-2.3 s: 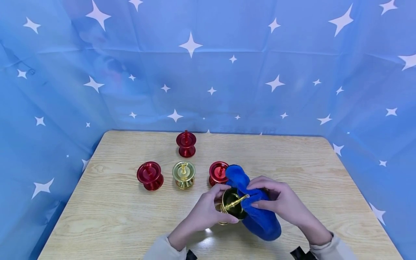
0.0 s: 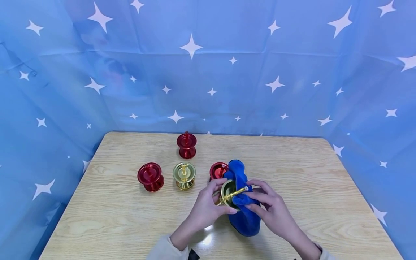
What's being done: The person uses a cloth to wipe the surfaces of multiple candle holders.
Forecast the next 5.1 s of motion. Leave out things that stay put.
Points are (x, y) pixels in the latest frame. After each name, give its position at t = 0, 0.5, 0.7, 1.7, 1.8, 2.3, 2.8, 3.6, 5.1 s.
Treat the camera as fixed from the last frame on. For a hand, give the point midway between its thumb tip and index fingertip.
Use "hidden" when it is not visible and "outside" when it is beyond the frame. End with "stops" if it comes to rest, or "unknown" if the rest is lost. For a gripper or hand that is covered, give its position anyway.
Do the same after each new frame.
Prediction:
gold candle holder: (228, 196) (231, 204) (229, 198) (229, 191) (229, 190) (226, 190) (226, 189) (228, 195) (230, 182)
left hand: (238, 195) (241, 201) (239, 195) (234, 187) (235, 187) (240, 189) (238, 188) (240, 191) (231, 171)
right hand: (250, 202) (252, 200) (253, 198) (254, 189) (253, 189) (250, 190) (250, 191) (250, 191) (257, 191)

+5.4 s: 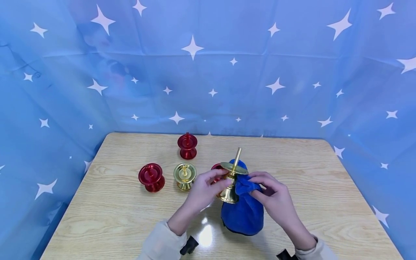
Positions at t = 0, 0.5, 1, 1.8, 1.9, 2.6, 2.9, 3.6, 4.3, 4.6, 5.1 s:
left hand: (236, 178) (237, 187) (236, 189) (235, 193) (234, 192) (237, 193) (236, 193) (237, 194) (237, 194) (234, 194) (239, 195)
right hand: (254, 186) (255, 184) (251, 189) (247, 194) (249, 193) stops

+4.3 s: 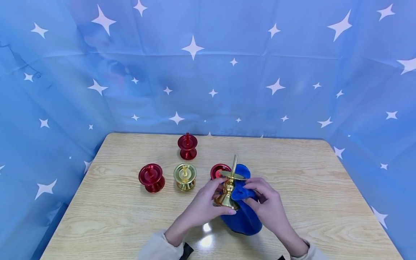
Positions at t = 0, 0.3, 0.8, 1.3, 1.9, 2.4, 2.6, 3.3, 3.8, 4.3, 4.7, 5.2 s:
gold candle holder: (229, 187) (230, 188) (232, 188) (234, 190) (229, 188) (231, 192) (230, 195) (208, 203) (186, 210) (179, 214) stops
blue cloth: (244, 203) (246, 199) (246, 199) (244, 197) (248, 198) (244, 198) (244, 197) (250, 192) (264, 188) stops
left hand: (237, 194) (234, 195) (239, 196) (234, 195) (237, 194) (231, 192) (228, 184) (208, 195) (187, 206) (181, 208) (180, 209) (178, 188)
right hand: (249, 195) (251, 196) (251, 194) (255, 194) (247, 196) (253, 198) (252, 200) (266, 191) (282, 181) stops

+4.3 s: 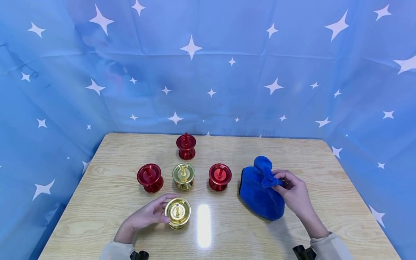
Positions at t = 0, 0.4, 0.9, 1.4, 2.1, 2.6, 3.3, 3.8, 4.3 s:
gold candle holder: (184, 176) (184, 176) (184, 176) (184, 176) (184, 175) (185, 164) (223, 176) (221, 183) (221, 187)
blue cloth: (261, 189) (261, 189) (261, 189) (260, 191) (260, 191) (262, 187) (251, 176) (241, 184) (239, 190)
left hand: (179, 208) (179, 209) (176, 188) (185, 174) (189, 173) (191, 162) (230, 174) (233, 182) (233, 185)
right hand: (279, 183) (279, 183) (279, 182) (276, 184) (276, 184) (278, 178) (268, 177) (244, 182) (240, 185)

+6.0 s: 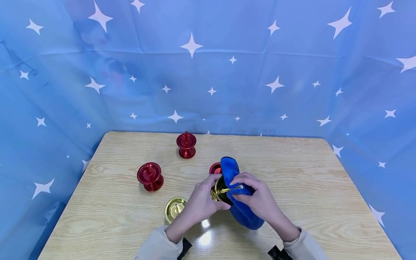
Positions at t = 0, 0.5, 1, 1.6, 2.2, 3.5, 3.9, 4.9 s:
blue cloth: (241, 196) (246, 196) (239, 194) (242, 197) (251, 191) (244, 200) (240, 206) (237, 209)
right hand: (236, 190) (243, 182) (235, 192) (239, 196) (257, 179) (246, 193) stops

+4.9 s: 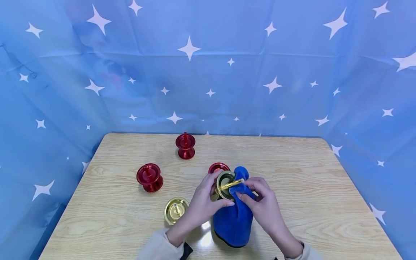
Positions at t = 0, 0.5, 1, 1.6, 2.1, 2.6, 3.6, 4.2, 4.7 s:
gold candle holder: (223, 187) (225, 195) (224, 191) (222, 202) (213, 184) (220, 182) (227, 174) (226, 175) (227, 179)
blue cloth: (236, 209) (242, 190) (239, 205) (241, 197) (239, 199) (235, 203) (240, 194) (237, 196) (243, 199)
left hand: (235, 185) (232, 189) (231, 180) (234, 195) (221, 175) (223, 166) (233, 179) (230, 181) (233, 186)
right hand: (244, 190) (245, 187) (244, 185) (241, 191) (250, 185) (242, 189) (246, 180) (244, 181) (243, 183)

